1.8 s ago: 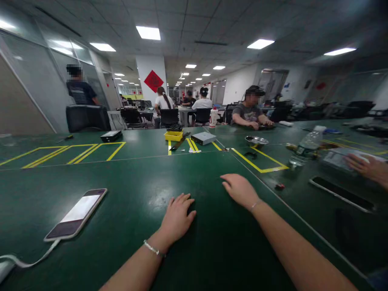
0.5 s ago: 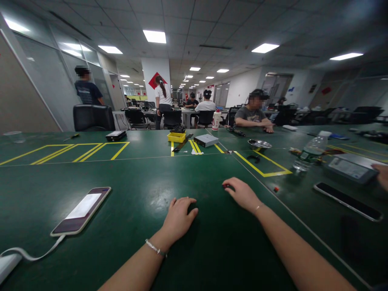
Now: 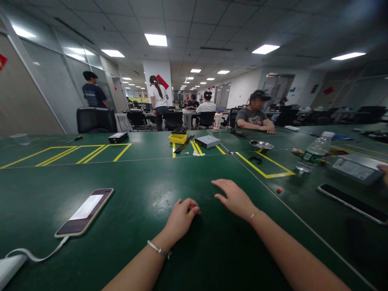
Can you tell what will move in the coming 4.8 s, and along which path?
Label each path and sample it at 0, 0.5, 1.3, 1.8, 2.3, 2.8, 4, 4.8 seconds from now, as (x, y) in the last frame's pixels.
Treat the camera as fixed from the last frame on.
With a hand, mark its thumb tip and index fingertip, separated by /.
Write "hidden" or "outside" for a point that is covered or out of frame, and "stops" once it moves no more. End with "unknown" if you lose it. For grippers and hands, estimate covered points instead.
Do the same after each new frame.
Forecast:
small dark metal component: (199, 213) (195, 205) (199, 208) hidden hidden hidden hidden (277, 192)
small red plastic cap: (279, 191) hidden hidden (200, 204) hidden hidden hidden (280, 190)
left hand: (197, 207)/(198, 210) (194, 203)/(195, 205) (199, 210)/(202, 209) (198, 208)/(201, 208) (196, 205)/(198, 207) (197, 204)/(199, 207) (195, 207)/(198, 203) (198, 216)/(197, 202)
right hand: (220, 195)/(215, 183) (278, 193)/(277, 194) (206, 203)/(202, 204) (202, 205)/(194, 202) (197, 213)/(190, 204) (197, 208)/(194, 206) (278, 192)/(274, 188) (229, 191)/(226, 187)

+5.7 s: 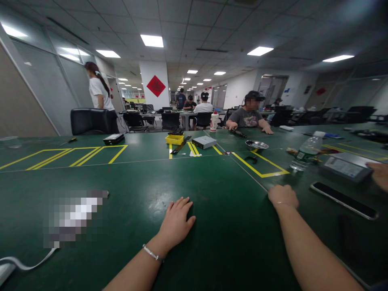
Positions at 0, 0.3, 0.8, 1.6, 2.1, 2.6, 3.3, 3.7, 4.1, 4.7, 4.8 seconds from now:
small red plastic cap: (274, 189) (274, 189) (274, 189) hidden hidden (202, 199) (196, 205) (194, 206) hidden hidden hidden
right hand: (274, 189)/(274, 189) (250, 182)/(248, 182) (197, 209)/(196, 208) (270, 190)/(268, 190) (233, 187)/(231, 186) (204, 202)/(203, 195) (199, 207)/(195, 206) (201, 209)/(192, 207) (198, 213)/(191, 209) (194, 209)/(190, 208) (193, 209)/(190, 208)

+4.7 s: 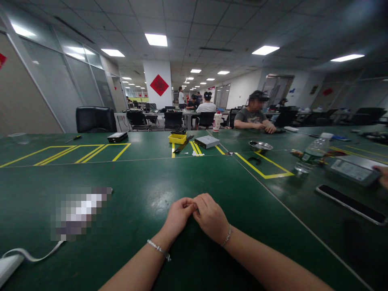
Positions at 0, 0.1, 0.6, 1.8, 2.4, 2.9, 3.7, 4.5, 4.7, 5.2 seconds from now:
right hand: (196, 208)/(193, 207) (196, 208)/(193, 207) (197, 209)/(193, 207) (216, 189)/(219, 188) (284, 193)/(291, 195) (234, 186)/(234, 180) (281, 194)/(273, 185) (270, 184)/(266, 181) (242, 183)/(237, 179) (203, 211)/(195, 200)

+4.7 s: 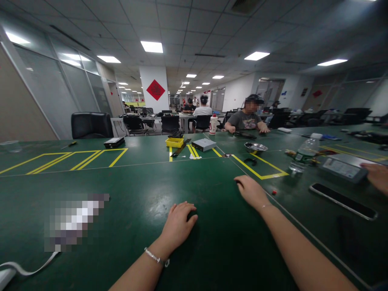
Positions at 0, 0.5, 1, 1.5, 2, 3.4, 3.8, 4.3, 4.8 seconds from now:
small dark metal component: hidden hidden hidden (193, 206) (196, 210) hidden hidden (198, 214) (221, 193)
small red plastic cap: (275, 192) (275, 192) (251, 196) (226, 200) (199, 204) hidden (196, 207) (197, 209) (220, 189)
left hand: (196, 216)/(197, 210) (193, 210)/(194, 216) (191, 205)/(192, 212) (194, 208)/(194, 210) stops
right hand: (238, 184)/(234, 181) (201, 214)/(193, 203) (273, 192)/(272, 193) (247, 185)/(246, 187) (202, 208)/(198, 207) (192, 214)/(193, 211) (196, 212)/(197, 211) (197, 212)/(198, 212) (220, 193)/(221, 192)

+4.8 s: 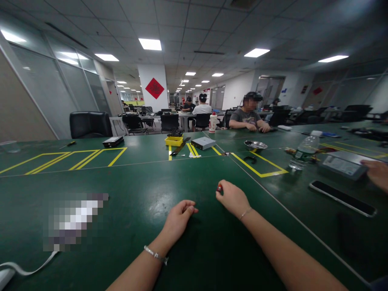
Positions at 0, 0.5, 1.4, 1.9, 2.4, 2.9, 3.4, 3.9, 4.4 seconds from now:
small dark metal component: (220, 191) (242, 191) (278, 190) (278, 190) hidden hidden hidden hidden (196, 207)
small red plastic cap: (219, 187) (240, 187) (279, 189) stops
right hand: (220, 192)/(220, 190) (272, 188)/(274, 188) (236, 183)/(237, 184) (200, 216)/(193, 205) (270, 188)/(266, 182) (275, 188)/(270, 185) (275, 187)/(270, 182) (271, 183)/(268, 181) (214, 197)/(210, 196)

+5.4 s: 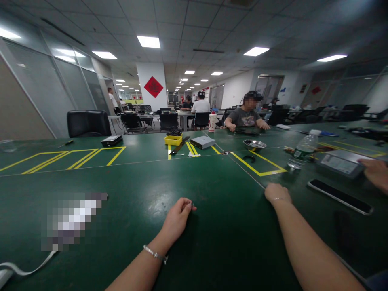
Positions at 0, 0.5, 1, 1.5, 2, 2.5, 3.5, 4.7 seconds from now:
small red plastic cap: hidden hidden (199, 202) (196, 204) (192, 202) (191, 203) (191, 205) hidden
left hand: (191, 204)/(193, 206) (192, 205)/(192, 204) (193, 210)/(193, 206) (193, 210)/(193, 207) (191, 206)/(190, 205) (188, 206)/(187, 206) (188, 211)/(188, 204) (195, 218)/(195, 210)
right hand: (270, 189)/(268, 189) (236, 181)/(234, 181) (199, 204)/(197, 201) (198, 208)/(194, 205) (196, 207)/(188, 200) (195, 213)/(186, 200) (190, 212)/(190, 201) (193, 208)/(194, 204)

